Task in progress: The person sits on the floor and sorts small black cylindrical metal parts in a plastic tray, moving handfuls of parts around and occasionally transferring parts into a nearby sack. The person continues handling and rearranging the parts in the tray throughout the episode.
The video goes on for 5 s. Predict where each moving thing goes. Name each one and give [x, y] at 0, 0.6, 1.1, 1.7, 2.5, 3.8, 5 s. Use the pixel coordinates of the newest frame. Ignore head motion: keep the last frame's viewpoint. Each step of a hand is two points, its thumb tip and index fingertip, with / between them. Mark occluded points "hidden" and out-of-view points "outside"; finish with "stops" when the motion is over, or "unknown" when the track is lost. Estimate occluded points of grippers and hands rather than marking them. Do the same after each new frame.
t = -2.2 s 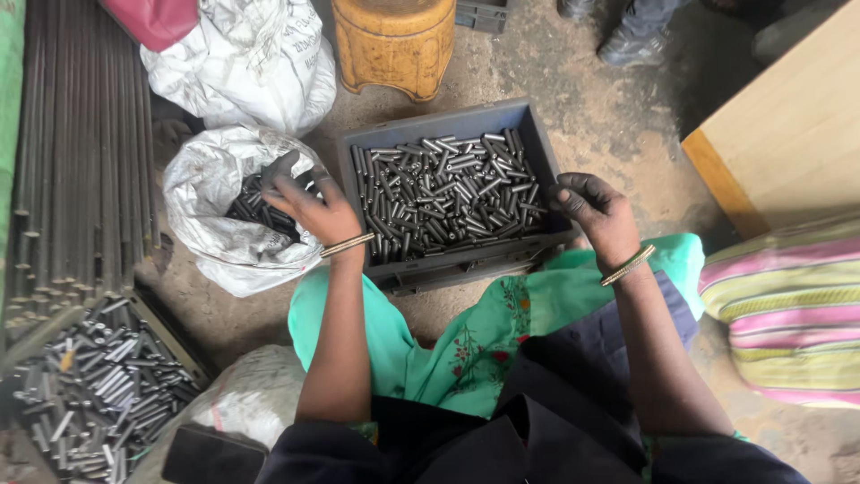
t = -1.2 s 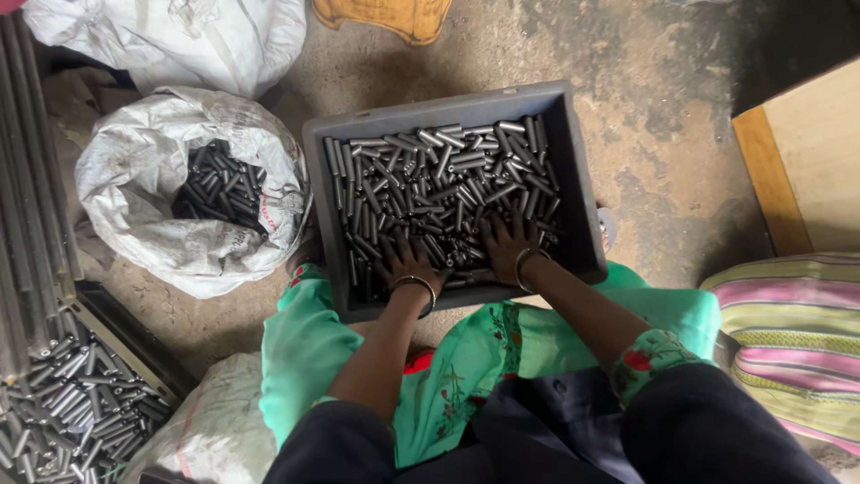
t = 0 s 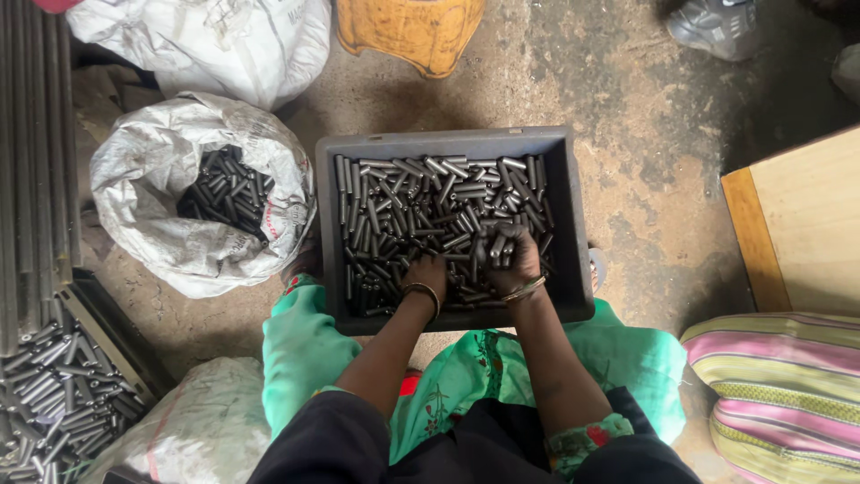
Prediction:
handful of metal cylinders: [501, 249] [497, 236] [329, 207] hidden hidden hidden hidden
left hand: [437, 266]/[438, 256] [438, 247]/[432, 231] [386, 193]/[364, 169] [438, 228]/[415, 192] [436, 290]/[416, 246] [417, 278]/[412, 272] [265, 143]/[277, 139]
right hand: [502, 219]/[500, 225] [534, 209]/[501, 209] [396, 176]/[364, 152] [463, 265]/[477, 241] [438, 300]/[447, 235] [434, 274]/[455, 248] [395, 126]/[337, 148]

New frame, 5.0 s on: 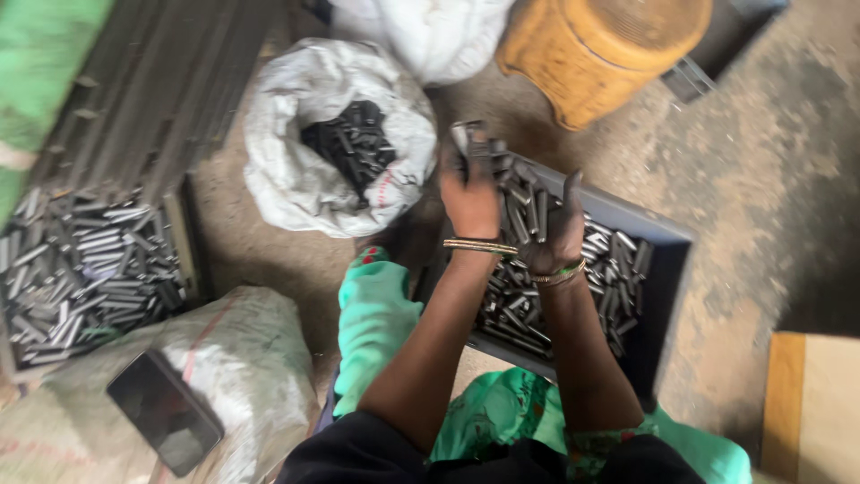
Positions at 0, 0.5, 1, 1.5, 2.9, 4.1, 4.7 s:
handful of metal cylinders: [469, 142] [325, 119] [336, 131] [443, 160] [478, 165] hidden hidden
handful of metal cylinders: [529, 212] [407, 82] hidden hidden hidden hidden hidden
left hand: [481, 134]/[484, 134] [320, 104]/[327, 98] [327, 113]/[330, 104] [446, 134]/[449, 131] [482, 145]/[483, 140] [539, 275]/[523, 232] [504, 283]/[510, 266]
right hand: [580, 169]/[513, 163] [475, 17]/[391, 24] [526, 197]/[523, 187] [495, 301]/[536, 254] [636, 285]/[614, 272] [552, 307]/[579, 290] [498, 294]/[528, 275]

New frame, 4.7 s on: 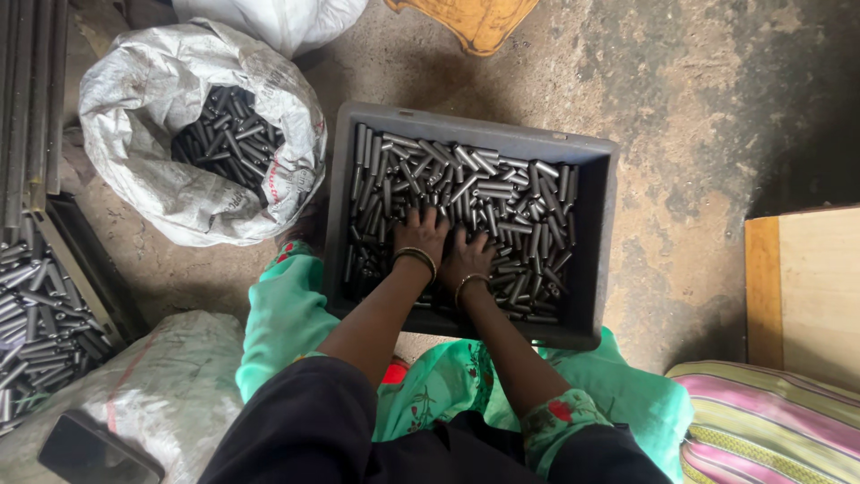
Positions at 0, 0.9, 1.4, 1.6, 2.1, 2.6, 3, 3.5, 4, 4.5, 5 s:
handful of metal cylinders: hidden hidden hidden hidden hidden hidden [478, 258] [515, 228] [293, 90] hidden hidden
left hand: [437, 241]/[441, 221] [451, 223]/[447, 223] [276, 95]/[213, 47] [377, 133]/[338, 94] [438, 234]/[410, 177] [410, 218]/[405, 194] [416, 209]/[410, 207] [436, 166]/[437, 144] [228, 106]/[207, 74] [407, 137]/[397, 111] [408, 262]/[412, 236]
right hand: [432, 255]/[460, 227] [561, 199]/[522, 182] [331, 82]/[339, 63] [444, 182]/[458, 160] [419, 270]/[453, 231] [415, 295]/[432, 263] [482, 238]/[484, 226] [576, 209]/[518, 190] [328, 20]/[307, 34] [544, 226]/[588, 216] [500, 240]/[542, 206]

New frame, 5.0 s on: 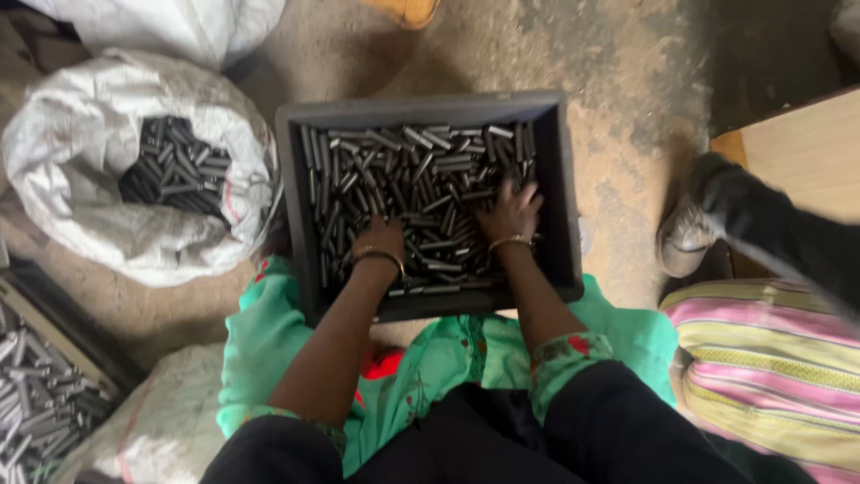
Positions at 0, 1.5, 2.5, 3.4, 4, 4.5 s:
handful of metal cylinders: hidden hidden hidden [510, 189] [418, 136] hidden
handful of metal cylinders: hidden hidden hidden [430, 164] [74, 85] outside
left hand: [391, 248]/[389, 223] [229, 104]/[178, 73] [417, 228]/[406, 209] [447, 205]/[430, 197] [87, 72]/[96, 120] outside
right hand: [476, 208]/[510, 166] [277, 15]/[260, 43] [488, 220]/[527, 185] [539, 163]/[518, 159] [440, 90]/[398, 105] [361, 121]/[362, 107]

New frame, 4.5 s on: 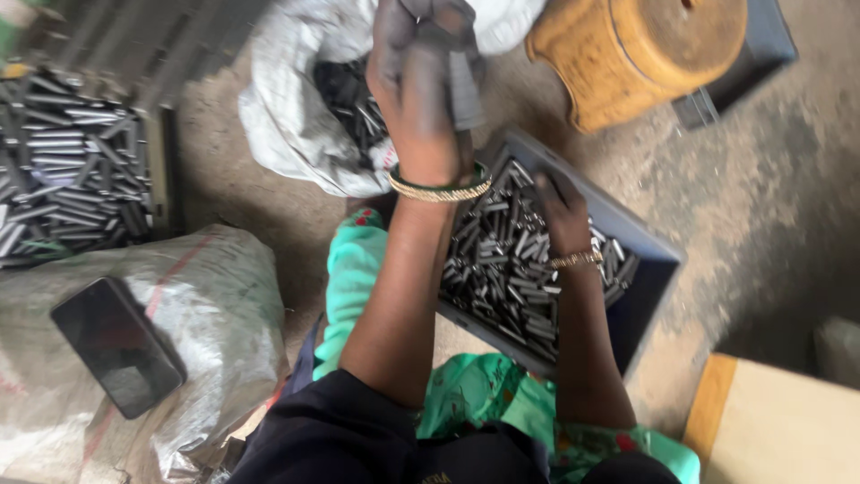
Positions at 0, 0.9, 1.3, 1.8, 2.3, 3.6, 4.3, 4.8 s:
handful of metal cylinders: [460, 83] [507, 151] [482, 124] hidden hidden hidden hidden hidden
handful of metal cylinders: hidden [534, 305] [574, 286] hidden hidden hidden hidden hidden
handful of metal cylinders: hidden hidden hidden hidden hidden hidden outside [443, 97]
left hand: [436, 24]/[446, 36] [516, 100]/[512, 101] [488, 76]/[485, 60] [406, 29]/outside [562, 200]/[547, 171] [478, 213]/[478, 208] outside [446, 36]/[450, 54]
right hand: [540, 179]/[539, 169] [522, 304]/[542, 299] [631, 284]/[584, 256] [573, 63]/[536, 60] [499, 340]/[537, 293] [612, 286]/[577, 262] [545, 108]/[534, 98] [483, 247]/[535, 251]

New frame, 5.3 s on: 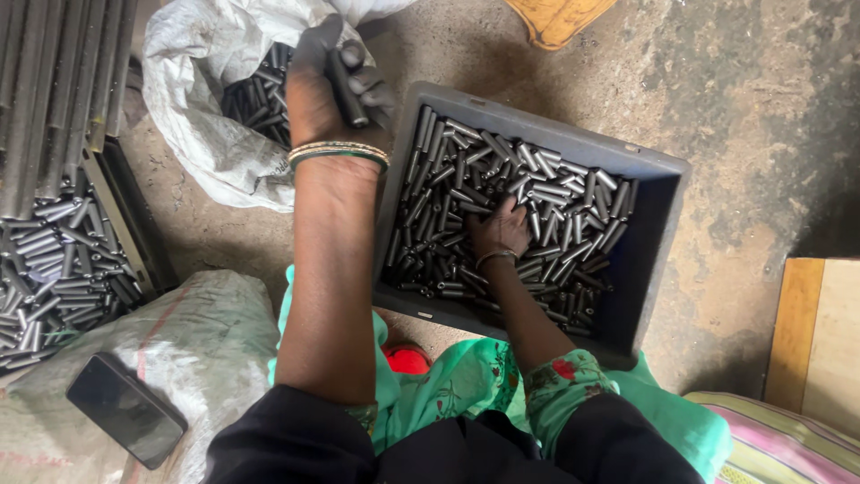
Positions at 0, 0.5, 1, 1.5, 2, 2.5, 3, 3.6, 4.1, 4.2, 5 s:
handful of metal cylinders: [347, 89] [325, 87] [341, 71] hidden hidden hidden hidden hidden hidden hidden hidden
handful of metal cylinders: hidden hidden hidden hidden hidden hidden [477, 244] [552, 227] hidden hidden hidden
left hand: [328, 20]/[335, 25] [295, 10]/[312, 29] [294, 5]/[306, 18] outside/[214, 3] [517, 146]/[483, 89] [448, 220]/[446, 176] [447, 208]/[449, 192] [520, 138]/[512, 126] [267, 28]/outside [293, 42]/[267, 1] [465, 249]/[466, 236]
right hand: [468, 218]/[508, 206] [483, 211]/[531, 195] [583, 204]/[543, 197] [426, 7]/[436, 7] [507, 281]/[532, 231] [459, 274]/[488, 237] [458, 258]/[476, 235] [613, 211]/[553, 190] [440, 41]/[422, 31] [492, 104]/[480, 94] [507, 296]/[505, 240]

